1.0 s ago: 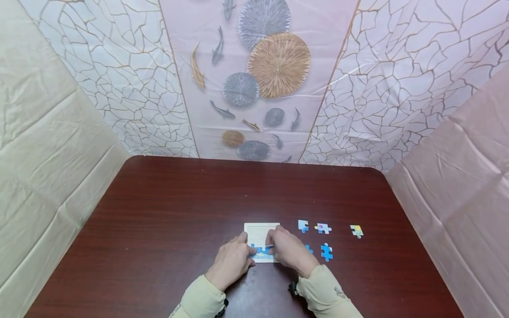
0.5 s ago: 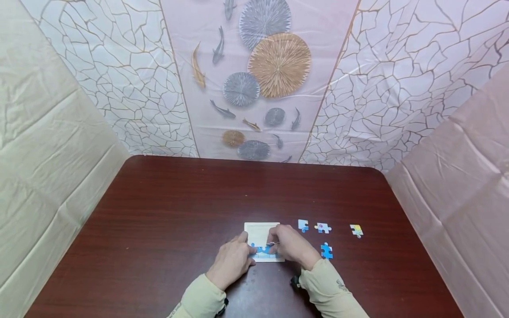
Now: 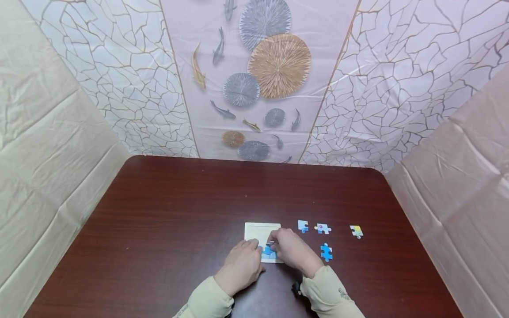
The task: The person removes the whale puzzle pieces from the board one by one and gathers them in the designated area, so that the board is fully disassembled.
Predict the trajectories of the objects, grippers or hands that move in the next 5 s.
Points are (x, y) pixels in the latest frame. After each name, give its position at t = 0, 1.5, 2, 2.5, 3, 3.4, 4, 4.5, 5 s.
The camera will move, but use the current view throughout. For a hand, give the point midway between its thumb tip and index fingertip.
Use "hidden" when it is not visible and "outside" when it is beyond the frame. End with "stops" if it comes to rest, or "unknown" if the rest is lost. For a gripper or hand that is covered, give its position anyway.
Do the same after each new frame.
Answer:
blue and white puzzle piece: (271, 245) (341, 244) (352, 252) stops
right hand: (275, 245) (344, 234) (357, 244) (356, 247) (357, 248) (349, 240) (275, 243) (262, 251) (259, 246)

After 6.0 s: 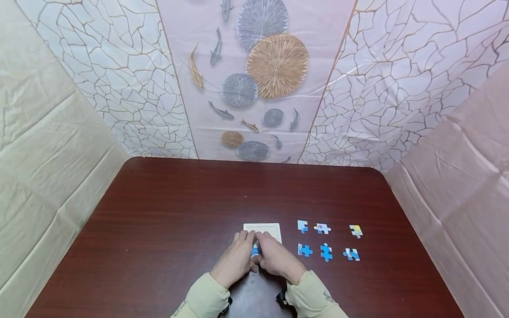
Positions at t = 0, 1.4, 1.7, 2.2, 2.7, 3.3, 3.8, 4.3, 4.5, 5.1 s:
left hand: (260, 246) (260, 243) (257, 246) (257, 247) (257, 246) (258, 246) (258, 246) (258, 248) (258, 248) (259, 256)

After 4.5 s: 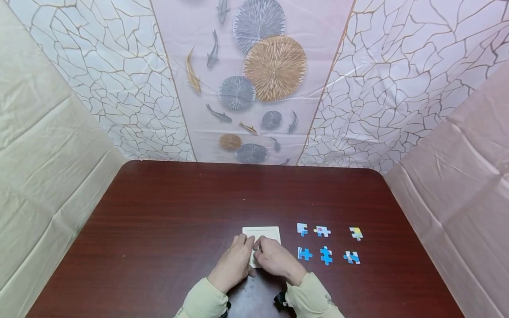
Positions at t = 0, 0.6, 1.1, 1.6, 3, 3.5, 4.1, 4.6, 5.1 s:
blue corner puzzle piece with pale lilac corner: (256, 249) (258, 249) (258, 250) (278, 252) (321, 264) (316, 268) (314, 269) stops
left hand: (257, 252) (258, 260) stops
right hand: (262, 250) (263, 249) (261, 248) (281, 252) (317, 263) (313, 267) stops

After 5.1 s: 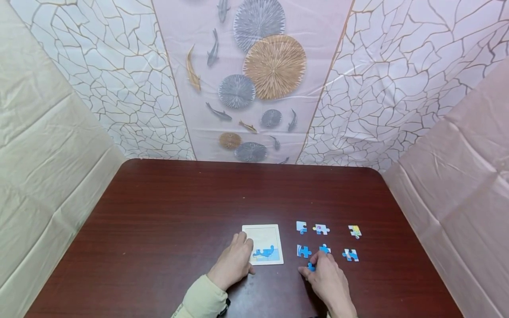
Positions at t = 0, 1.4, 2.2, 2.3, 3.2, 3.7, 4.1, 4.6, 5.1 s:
right hand: (310, 266) (308, 260) (272, 247) (270, 247) (264, 251) (261, 252) stops

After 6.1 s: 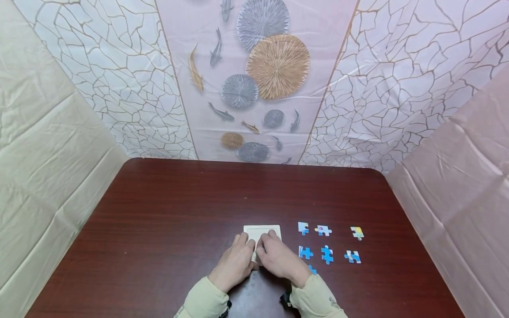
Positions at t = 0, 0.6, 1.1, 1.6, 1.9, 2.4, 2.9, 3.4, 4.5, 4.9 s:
blue edge puzzle piece: hidden hidden hidden (287, 243) (307, 250) (334, 264) (341, 276) stops
right hand: (264, 246) (264, 245) (267, 242) (287, 242) (305, 247) (330, 263) (335, 274) stops

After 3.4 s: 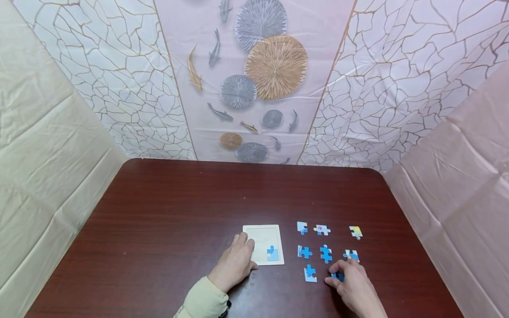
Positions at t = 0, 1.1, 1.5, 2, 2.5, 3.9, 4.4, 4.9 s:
right hand: (331, 275) (333, 275) (333, 274) (318, 254) (290, 245) (279, 250) stops

